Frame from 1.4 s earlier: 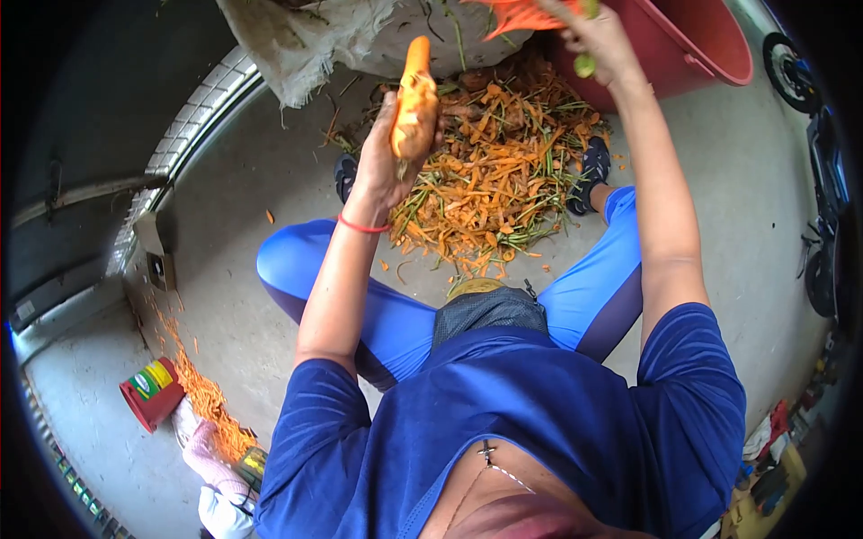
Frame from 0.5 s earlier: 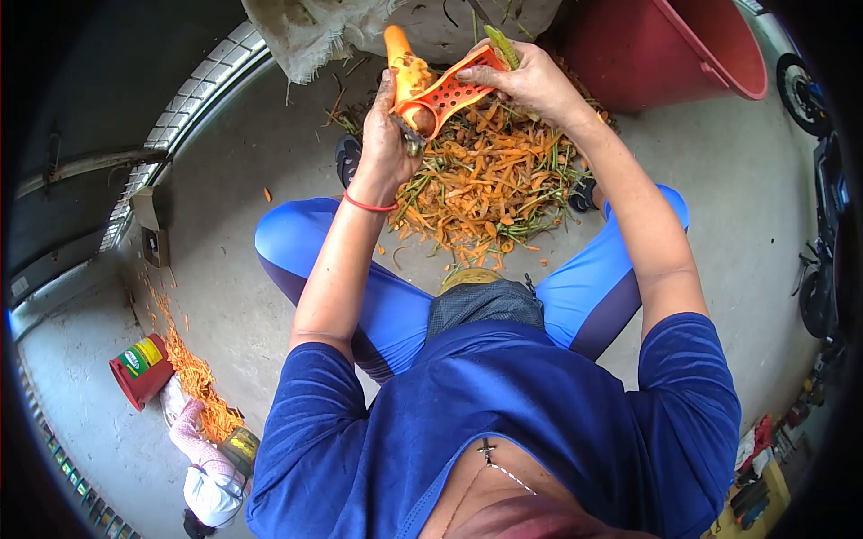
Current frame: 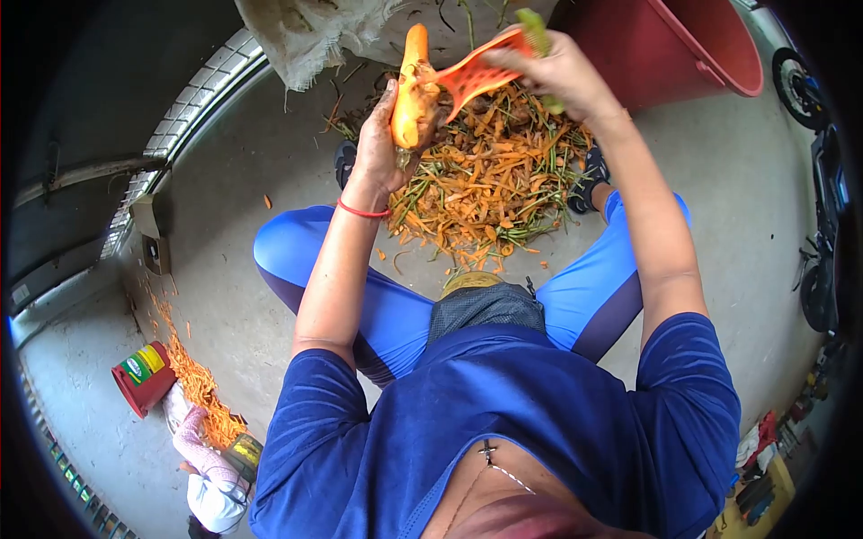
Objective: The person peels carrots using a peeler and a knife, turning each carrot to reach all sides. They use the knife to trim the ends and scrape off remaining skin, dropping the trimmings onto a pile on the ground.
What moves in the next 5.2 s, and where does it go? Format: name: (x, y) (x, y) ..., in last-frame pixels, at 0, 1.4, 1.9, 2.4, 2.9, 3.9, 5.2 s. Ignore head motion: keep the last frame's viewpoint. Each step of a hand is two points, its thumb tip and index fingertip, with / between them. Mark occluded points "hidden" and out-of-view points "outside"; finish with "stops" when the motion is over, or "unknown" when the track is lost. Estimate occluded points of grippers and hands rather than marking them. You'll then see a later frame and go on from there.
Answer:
orange carrot: (413, 89) (456, 92) (395, 84) (411, 82) (401, 84) (437, 106) (414, 88)
orange perforated peeler: (479, 71) (525, 21) (465, 64) (445, 94) (460, 80) (554, 8) (443, 101)
green-handled knife: (537, 38) (588, 9) (528, 33) (501, 46) (519, 39) (608, 12) (492, 55)
left hand: (390, 83)/(425, 84) (450, 121)/(447, 89) (370, 76)/(406, 73) (387, 80)/(416, 75) (375, 80)/(411, 76) (409, 96)/(440, 95) (389, 95)/(417, 87)
right hand: (493, 57)/(501, 56) (543, 6)/(551, 17) (483, 48)/(493, 52) (458, 74)/(462, 72) (473, 61)/(477, 60) outside/(572, 8) (452, 80)/(462, 78)

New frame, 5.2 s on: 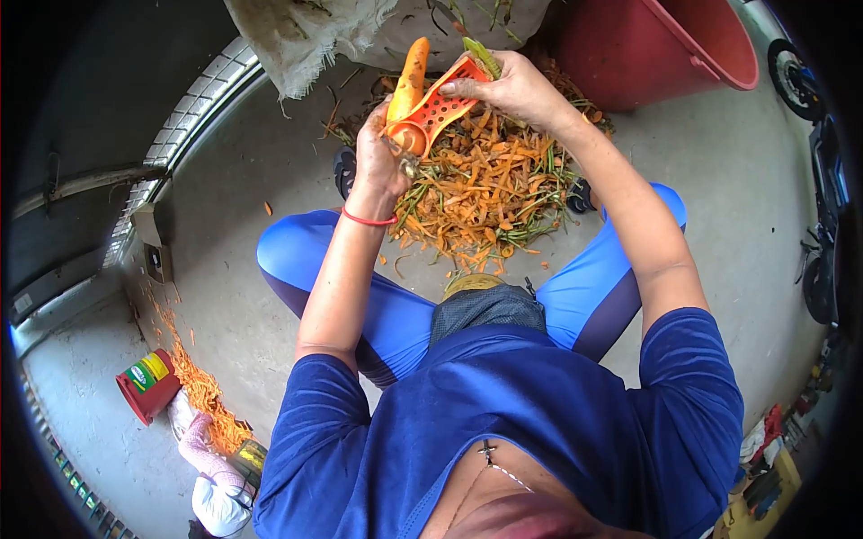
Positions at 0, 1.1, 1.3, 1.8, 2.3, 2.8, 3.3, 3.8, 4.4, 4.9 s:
orange carrot: (409, 94) (425, 109) (429, 114) (445, 119) (432, 134) (466, 209) (452, 193) (467, 215) (388, 180) (461, 273)
orange perforated peeler: (437, 106) (466, 72) (504, 33) (516, 40) (490, 156) (501, 196) stops
green-handled knife: (484, 59) (523, 36) (559, 16) (572, 25) (510, 147) (537, 176) (538, 176) (524, 176) (496, 229) (532, 178)
left hand: (384, 102)/(411, 93) (399, 107)/(429, 98) (406, 111)/(433, 100) (438, 125)/(441, 97) (441, 167)/(426, 122) (458, 245)/(459, 192) (461, 231)/(448, 181) (469, 251)/(462, 201) (340, 188)/(392, 152) (463, 300)/(502, 248)
right hand: (445, 86)/(455, 83) (480, 54)/(490, 61) (519, 20)/(530, 27) (529, 31)/(542, 42) (493, 146)/(506, 153) (510, 196)/(525, 200) (511, 194)/(525, 188) (514, 199)/(532, 193) (478, 231)/(464, 214) (499, 193)/(489, 167)

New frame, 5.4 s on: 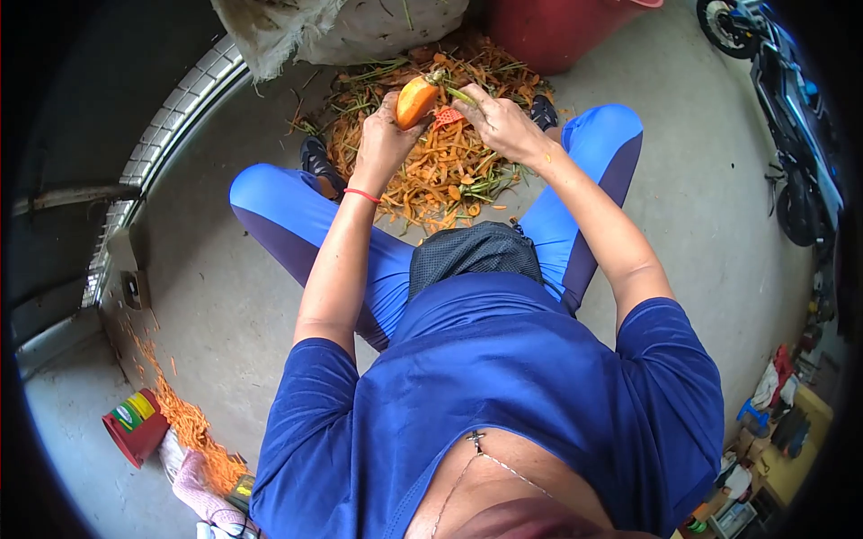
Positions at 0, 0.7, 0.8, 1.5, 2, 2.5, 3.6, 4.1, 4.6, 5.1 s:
orange carrot: (415, 104) (415, 99) (416, 99) (395, 101) (390, 99) (437, 92) (399, 94) (401, 92) (369, 83) (370, 80)
green-handled knife: (458, 94) (453, 96) (454, 95) (461, 92) (460, 104) (484, 22) (427, 87) (446, 89) (411, 102) (409, 98)
left hand: (431, 118)/(407, 95) (428, 118)/(409, 101) (429, 118)/(410, 102) (384, 84)/(395, 78) (350, 81)/(370, 69) (403, 94)/(437, 100) (377, 92)/(413, 97) (374, 87)/(400, 102) (341, 88)/(357, 83) (343, 82)/(377, 76)
right hand: (459, 105)/(461, 93) (457, 109)/(466, 95) (457, 108)/(466, 95) (455, 93)/(455, 104) (433, 134)/(441, 108) (469, 48)/(467, 27) (440, 97)/(428, 83) (442, 97)/(430, 81) (416, 110)/(405, 94) (417, 109)/(405, 91)

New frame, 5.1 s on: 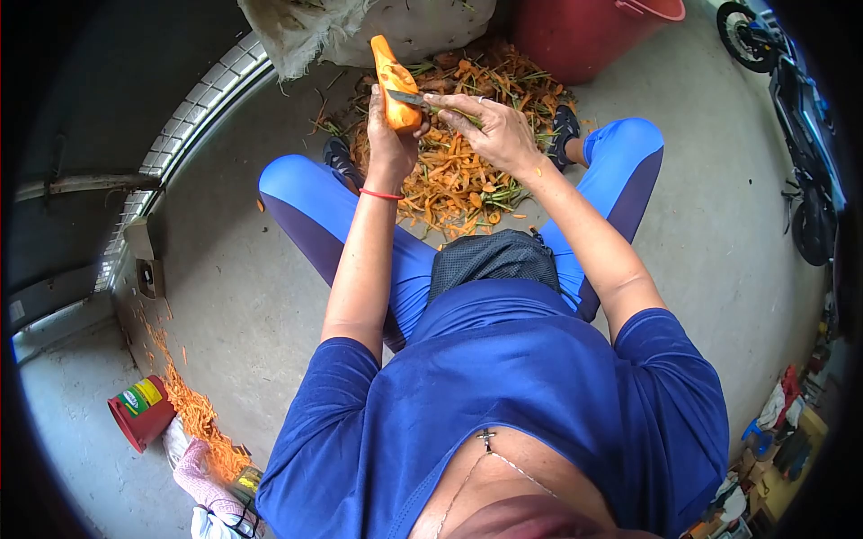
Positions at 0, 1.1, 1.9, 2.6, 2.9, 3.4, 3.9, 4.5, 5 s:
orange carrot: (398, 86) (422, 95) (411, 89) (419, 95) (419, 90) (416, 92) (415, 93) (427, 104) (424, 89)
green-handled knife: (437, 106) (454, 85) (442, 105) (455, 95) (472, 73) (443, 110) (452, 113) (450, 94) (462, 81)
left hand: (372, 87)/(405, 82) (394, 87)/(422, 93) (389, 88)/(416, 89) (397, 96)/(421, 98) (399, 93)/(424, 95) (398, 95)/(422, 98) (395, 95)/(420, 99) (407, 104)/(437, 105) (407, 95)/(419, 94)
right hand: (445, 118)/(433, 99) (465, 79)/(479, 108) (454, 117)/(441, 97) (467, 99)/(451, 83) (476, 82)/(468, 63) (456, 120)/(441, 104) (463, 122)/(448, 107) (458, 107)/(443, 90) (467, 85)/(452, 77)

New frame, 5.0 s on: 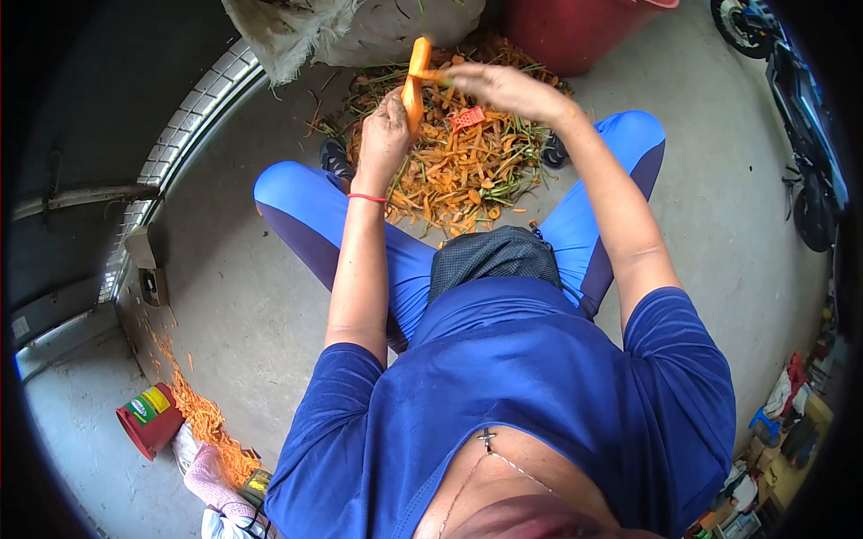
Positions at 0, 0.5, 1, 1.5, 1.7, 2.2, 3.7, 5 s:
orange carrot: (415, 88) (405, 88) (403, 87) (404, 89) (403, 88) (403, 97) (354, 81) (412, 82)
green-handled knife: (453, 78) (443, 82) (429, 109) (434, 96) (432, 94) (432, 94) (443, 90) (443, 85)
left hand: (398, 95)/(411, 93) (381, 87)/(414, 87) (378, 88)/(406, 81) (381, 88)/(410, 84) (380, 90)/(406, 87) (380, 95)/(408, 92) (331, 93)/(368, 89) (390, 83)/(407, 92)
right hand: (458, 82)/(443, 74) (458, 82)/(447, 76) (445, 121)/(427, 103) (444, 108)/(429, 92) (442, 106)/(427, 91) (442, 104)/(428, 89) (451, 99)/(442, 82) (457, 81)/(449, 77)

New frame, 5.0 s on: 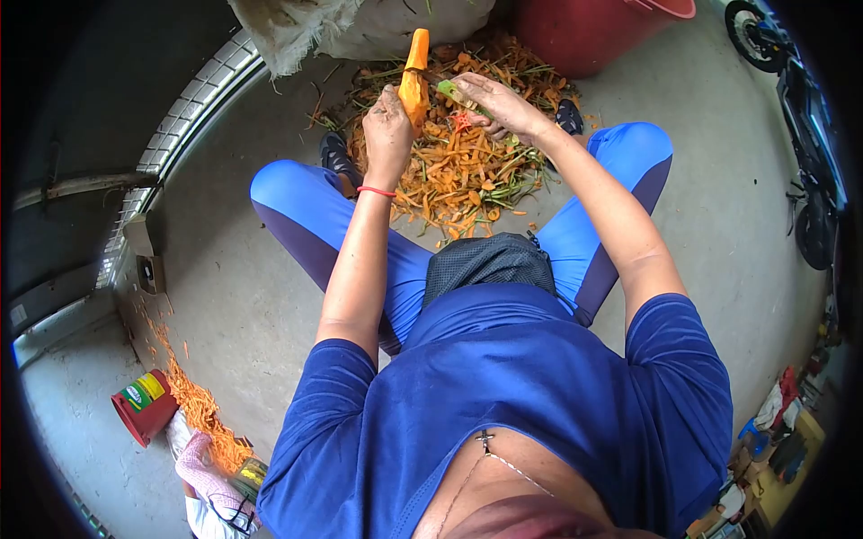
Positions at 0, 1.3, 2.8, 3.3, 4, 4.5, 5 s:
orange carrot: (414, 84) (396, 86) (415, 85) (406, 85) (422, 91) (403, 83) (407, 86)
green-handled knife: (446, 88) (432, 105) (442, 99) (446, 80) (448, 89) (437, 105) (436, 108)
right hand: (460, 86)/(453, 79) (447, 115)/(438, 98) (452, 101)/(451, 94) (459, 84)/(458, 77) (459, 84)/(456, 88) (448, 113)/(449, 99) (448, 120)/(445, 99)

